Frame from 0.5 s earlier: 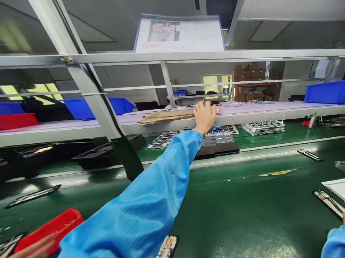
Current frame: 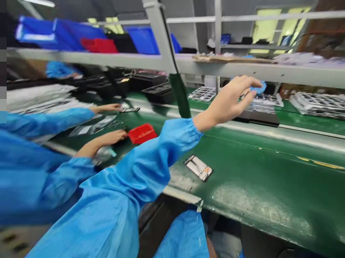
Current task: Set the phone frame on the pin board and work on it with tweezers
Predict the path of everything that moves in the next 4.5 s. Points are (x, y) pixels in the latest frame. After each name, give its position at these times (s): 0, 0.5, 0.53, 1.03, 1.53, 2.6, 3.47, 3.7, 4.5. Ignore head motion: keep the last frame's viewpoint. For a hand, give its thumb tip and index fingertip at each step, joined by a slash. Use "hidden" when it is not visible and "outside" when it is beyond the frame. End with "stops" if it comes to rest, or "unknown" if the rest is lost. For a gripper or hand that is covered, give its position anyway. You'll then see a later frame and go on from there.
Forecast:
clear plastic zip bag: (299, 58) (299, 58) (299, 58) (299, 58) (299, 58) (312, 71) (200, 173) (205, 173) (206, 180)
stack of white sheets with gray patch: hidden hidden hidden hidden hidden (308, 71) (198, 174) (203, 175) (203, 179)
left hand: (251, 91)/(259, 89) (190, 179)/(202, 161) (191, 178)/(204, 162) (190, 175)/(199, 164) (199, 171)/(199, 164) unknown

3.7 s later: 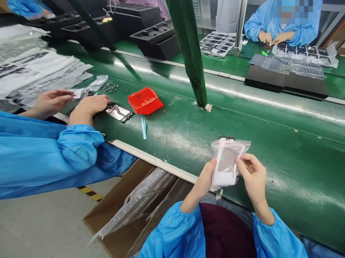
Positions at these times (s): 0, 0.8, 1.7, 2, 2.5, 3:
clear plastic zip bag: (229, 162) (230, 170) (225, 163) (199, 139) (193, 144) (193, 144)
stack of white sheets with gray patch: (226, 166) (228, 172) (264, 157) (265, 162) (260, 170) (273, 163)
left hand: (218, 157)/(233, 161) (223, 168)/(221, 165) (215, 160)/(216, 159) (195, 147)/(187, 136) (178, 154)/(180, 141) outside
right hand: (237, 160)/(238, 161) (248, 166)/(247, 158) (279, 163)/(278, 164) (280, 166)/(281, 162) (274, 159)/(270, 155) (289, 161)/(285, 156)

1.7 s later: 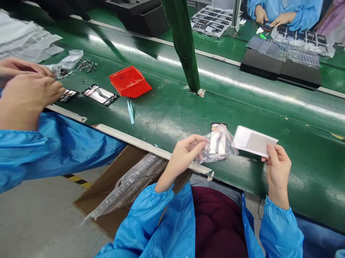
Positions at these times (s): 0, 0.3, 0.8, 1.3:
clear plastic zip bag: (216, 147) (190, 124) (183, 126) (183, 126)
stack of white sheets with gray patch: (254, 142) (255, 147) (250, 155) (263, 150)
left hand: (205, 143)/(206, 143) (186, 132)/(177, 121) (166, 135)/(167, 120) outside
right hand: (267, 146)/(267, 148) (268, 150)/(270, 148) (263, 144)/(261, 142) (277, 147)/(274, 143)

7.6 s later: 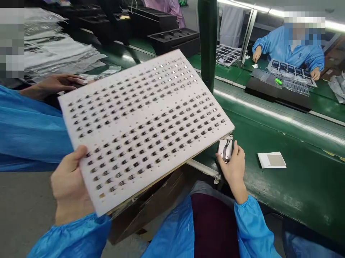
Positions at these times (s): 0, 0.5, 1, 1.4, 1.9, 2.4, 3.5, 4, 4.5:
phone frame with black flex cable: (225, 148) (254, 150) (294, 153) (317, 183) (259, 155) (234, 148) (225, 147) stops
stack of white sheets with gray patch: (272, 160) (272, 160) (272, 160) (272, 160) (272, 160) (272, 160) (283, 164) (279, 160) (275, 155)
white pin board with rows of small parts: (147, 129) (189, 138) (220, 144) (240, 148) (234, 150) (238, 145) (230, 144) stops
light blue tweezers: hidden hidden hidden (153, 115) (153, 115) (153, 115) (153, 115) (153, 115) (169, 125)
right hand: (220, 152)/(234, 142) (235, 148)/(243, 137) (298, 158)/(294, 150) (322, 189)/(317, 176) (261, 160)/(267, 150) (243, 154)/(250, 144) (273, 172)/(276, 162) unknown

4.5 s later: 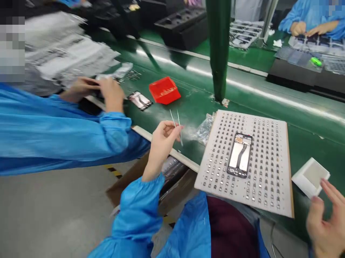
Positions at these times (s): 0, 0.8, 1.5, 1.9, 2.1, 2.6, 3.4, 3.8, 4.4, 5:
light blue tweezers: (177, 128) (255, 185) (285, 201) (286, 203) (313, 176) (308, 172) (305, 179) (287, 178) (276, 182) (282, 177)
left hand: (183, 128)/(179, 129) (262, 175)/(258, 177) (268, 199)/(271, 199) (263, 195)/(270, 198) (267, 191)/(273, 183) (270, 189)/(274, 177) (268, 176)/(274, 173) (257, 176)/(263, 177) (239, 171)/(241, 173) (204, 173)/(208, 173)

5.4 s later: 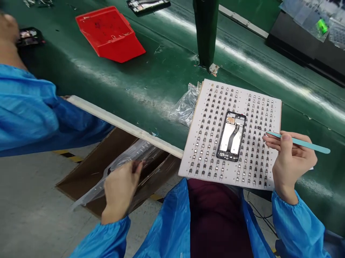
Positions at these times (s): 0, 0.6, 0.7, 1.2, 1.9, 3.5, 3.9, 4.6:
stack of white sheets with gray patch: (298, 160) (298, 160) (298, 160) (298, 160) (298, 160) (298, 160) (299, 163) (267, 160)
light blue tweezers: (298, 142) (262, 122) (262, 122) (260, 124) (274, 128) (331, 185) (328, 186) (334, 175)
left hand: (145, 159)/(139, 172) (222, 118)/(234, 114) (225, 117)/(237, 113) (226, 123)/(236, 119) (229, 124)/(237, 118) unknown
right hand: (285, 132)/(281, 134) (254, 114)/(254, 121) (254, 114)/(253, 122) (253, 116)/(251, 123) (266, 119)/(262, 125) (328, 175)/(317, 174) (326, 177)/(317, 175) (325, 165)/(319, 163)

